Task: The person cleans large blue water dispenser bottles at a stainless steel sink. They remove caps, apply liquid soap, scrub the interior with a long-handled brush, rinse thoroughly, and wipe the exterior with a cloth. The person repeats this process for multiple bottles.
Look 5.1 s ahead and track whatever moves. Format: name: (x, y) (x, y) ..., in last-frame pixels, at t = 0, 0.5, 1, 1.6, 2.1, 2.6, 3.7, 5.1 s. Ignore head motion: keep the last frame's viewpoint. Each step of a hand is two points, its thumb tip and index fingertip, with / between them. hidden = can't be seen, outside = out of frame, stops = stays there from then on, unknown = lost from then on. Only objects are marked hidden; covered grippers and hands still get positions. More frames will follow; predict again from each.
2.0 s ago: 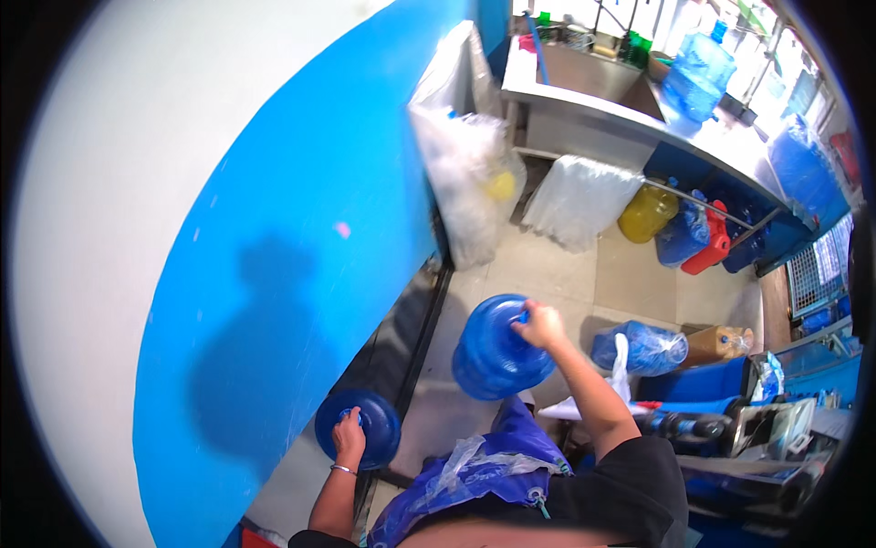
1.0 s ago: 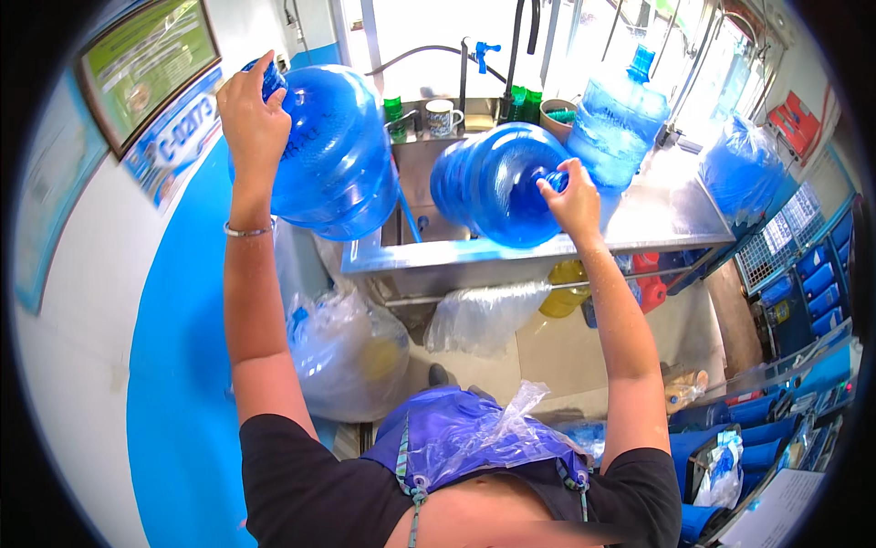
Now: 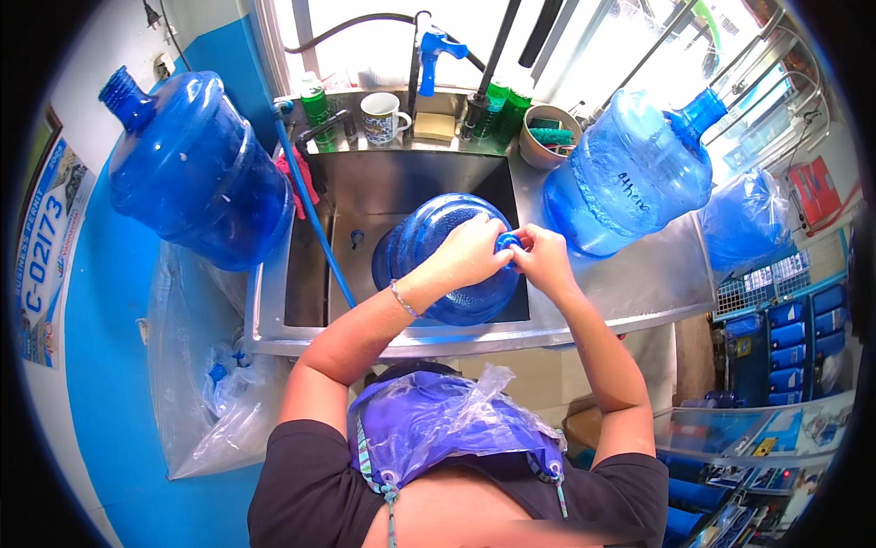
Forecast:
large blue water bottle: (441, 258) (455, 250) stops
left hand: (502, 257)/(502, 236) (518, 268)/(514, 266) (516, 250)/(513, 243) (503, 239)/(493, 240) (488, 272)/(482, 277) (491, 266)/(477, 269) (515, 238)/(515, 236) (513, 260)/(502, 237)
right hand: (508, 246)/(511, 244) (530, 248)/(531, 243) (527, 252)/(532, 253) (529, 268)/(524, 253) (530, 272)/(537, 269) (464, 334)/(468, 330) (524, 240)/(530, 246) (484, 266)/(487, 285)

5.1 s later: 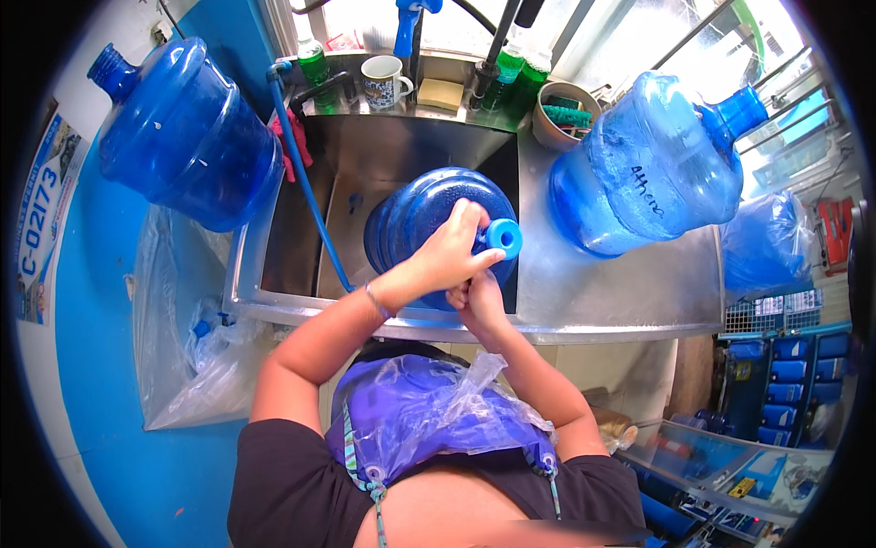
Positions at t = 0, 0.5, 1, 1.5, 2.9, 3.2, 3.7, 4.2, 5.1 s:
large blue water bottle: (434, 233) (432, 236) (425, 239) (371, 251) (419, 240) (425, 238) (419, 212) (392, 191) (390, 191)
light blue bottle cap: (504, 238) (509, 234) (503, 236) (478, 250) (492, 240) (510, 243) (535, 247) (548, 255) (548, 255)
blue plastic seal strip: (482, 240) (489, 233) (378, 179) (202, 305) (199, 325) stops
green liquid soap bottle: (312, 62) (312, 62) (312, 62) (312, 62) (312, 62) (312, 62) (312, 62) (312, 62) (341, 71)
left hand: (496, 251)/(486, 224) (480, 237)/(472, 236) (363, 191)/(356, 195) (199, 311)/(199, 315) (494, 255)/(488, 238) (488, 257)/(482, 238) (512, 247)/(524, 212) (426, 130)/(432, 100) (347, 81)/(357, 65)
right hand: (465, 254)/(465, 276) (491, 248)/(512, 239) (492, 246)/(517, 217) (242, 297)/(239, 288) (497, 199)/(496, 217) (491, 203)/(487, 220) (541, 230)/(545, 245) (468, 195)/(489, 171) (417, 164)/(447, 141)

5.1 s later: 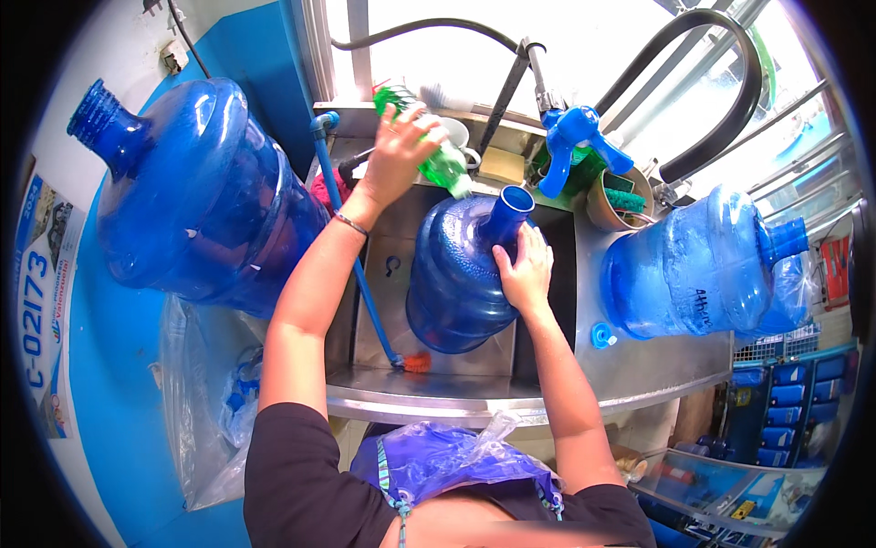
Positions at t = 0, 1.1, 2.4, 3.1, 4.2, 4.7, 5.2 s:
large blue water bottle: (464, 274) (466, 305) (466, 279) (466, 270) (485, 287) (479, 293) (483, 300)
green liquid soap bottle: (426, 144) (472, 189) (380, 99) (386, 117) stops
yellow sponge: (502, 166) (502, 166) (502, 166) (481, 180) hidden (512, 229) hidden
blue faucet handle: (600, 145) (600, 145) (600, 145) (600, 145) (600, 145) (613, 152) (606, 128)
left hand: (425, 151)/(440, 137) (474, 203)/(492, 193) (397, 98)/(370, 84) (491, 219)/(494, 205) (533, 225)/(519, 197) (606, 168)/(612, 110) (546, 285)/(556, 257)
right hand: (495, 250)/(522, 225) (494, 321)/(500, 282) (489, 275)/(502, 242) (486, 196)/(483, 178) (531, 235)/(535, 226) (508, 237)/(511, 229) (507, 237)/(513, 224)

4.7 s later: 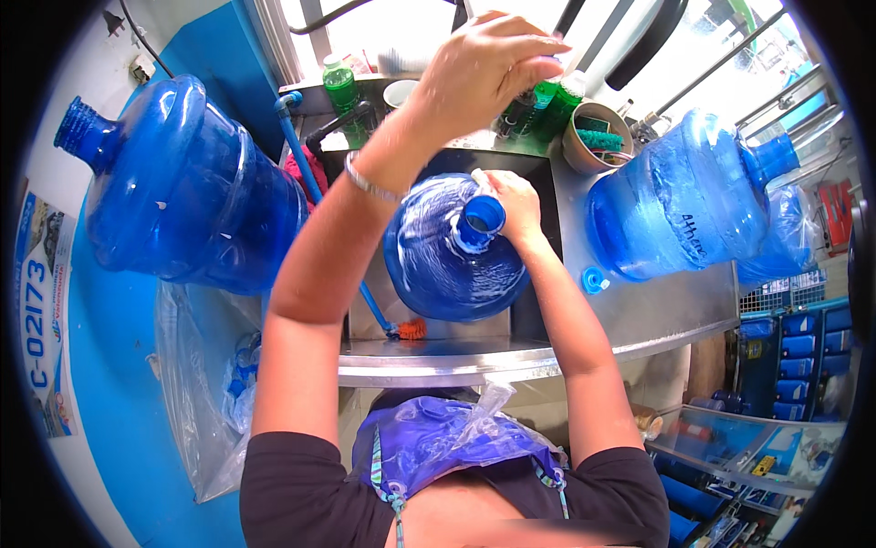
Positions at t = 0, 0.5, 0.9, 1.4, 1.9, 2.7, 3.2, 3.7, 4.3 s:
large blue water bottle: (456, 248) (457, 252) (444, 245) (442, 243) (447, 279) (401, 258) (411, 264) (403, 267) (400, 260)
yellow sponge: (482, 179) hidden hidden hidden (432, 199) (456, 210) (401, 184) (404, 190) hidden
blue faucet handle: (542, 60) (531, 40) stops
left hand: (545, 84)/(542, 28) (517, 226)/(523, 196) (501, 184)/(493, 158) (472, 167)/(445, 144) (470, 304)/(484, 278) (375, 235)/(361, 222) (394, 266)/(387, 245) (377, 271)/(374, 247) (365, 256)/(359, 232)
right hand: (478, 188)/(482, 180) (477, 188)/(482, 174) (489, 193)/(493, 182) (472, 190)/(478, 180) (439, 212)/(433, 207) (453, 216)/(440, 215) (416, 202)/(403, 204) (406, 207)/(403, 216) (427, 215)/(420, 221)

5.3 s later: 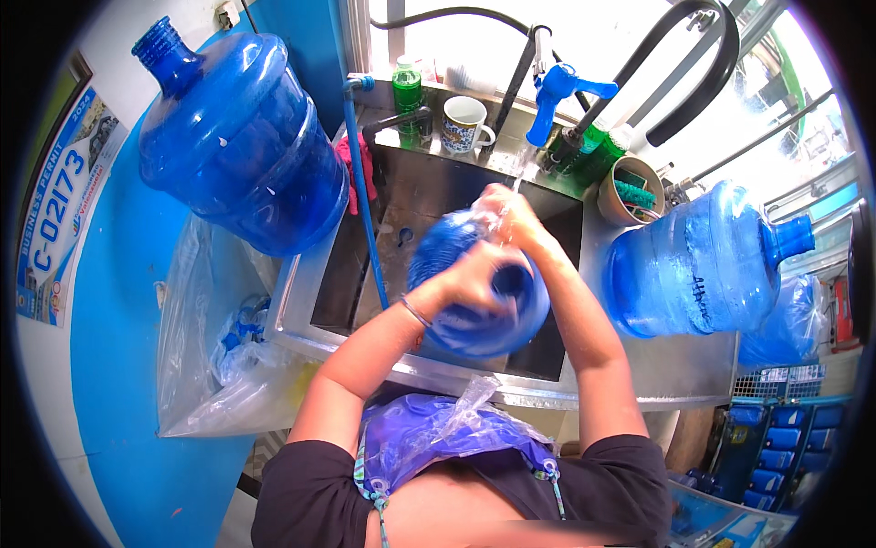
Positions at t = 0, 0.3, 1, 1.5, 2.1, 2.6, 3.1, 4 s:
large blue water bottle: (475, 285) (447, 258) (447, 240) (427, 232) (460, 262) (418, 238) (415, 249) (461, 264)
yellow sponge: (486, 214) (517, 238) (501, 225) (487, 249) (505, 226) (519, 208) (521, 154) (521, 154)
left hand: (507, 297)/(517, 272) (469, 213)/(461, 197) (447, 168)/(422, 159) (406, 175)/(384, 170) (463, 301)/(471, 275) (406, 263)/(399, 241) (437, 232)/(421, 212) (470, 186)/(488, 183)
right hand: (478, 230)/(471, 220) (502, 236)/(500, 227) (504, 223)/(509, 205) (488, 255)/(487, 239) (451, 216)/(439, 226) (517, 195)/(514, 201) (517, 193)/(498, 200) (511, 173)/(498, 172)

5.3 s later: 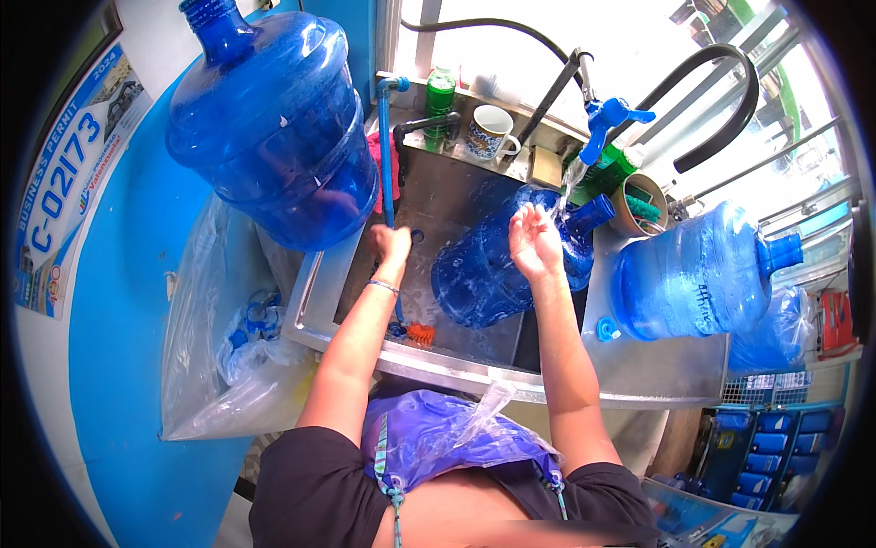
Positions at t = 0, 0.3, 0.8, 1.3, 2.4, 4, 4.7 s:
large blue water bottle: (506, 263) (506, 263) (506, 263) (506, 263) (503, 255) (486, 263) (488, 256)
long blue-handled brush with orange bristles: (389, 212) (397, 217) (526, 236) (610, 315) (639, 303) (567, 198) (572, 181)
left hand: (405, 226)/(387, 224) (410, 226)/(404, 226) (476, 279)/(467, 268) (560, 339)/(576, 339) (558, 247)/(559, 218) (545, 265)/(544, 239) (543, 260)/(550, 233)
right hand: (538, 206)/(530, 206) (561, 188)/(553, 193) (471, 334)/(464, 323) (585, 246)/(598, 244) (618, 311)/(637, 327) (541, 189)/(543, 215) (568, 160)/(565, 199)

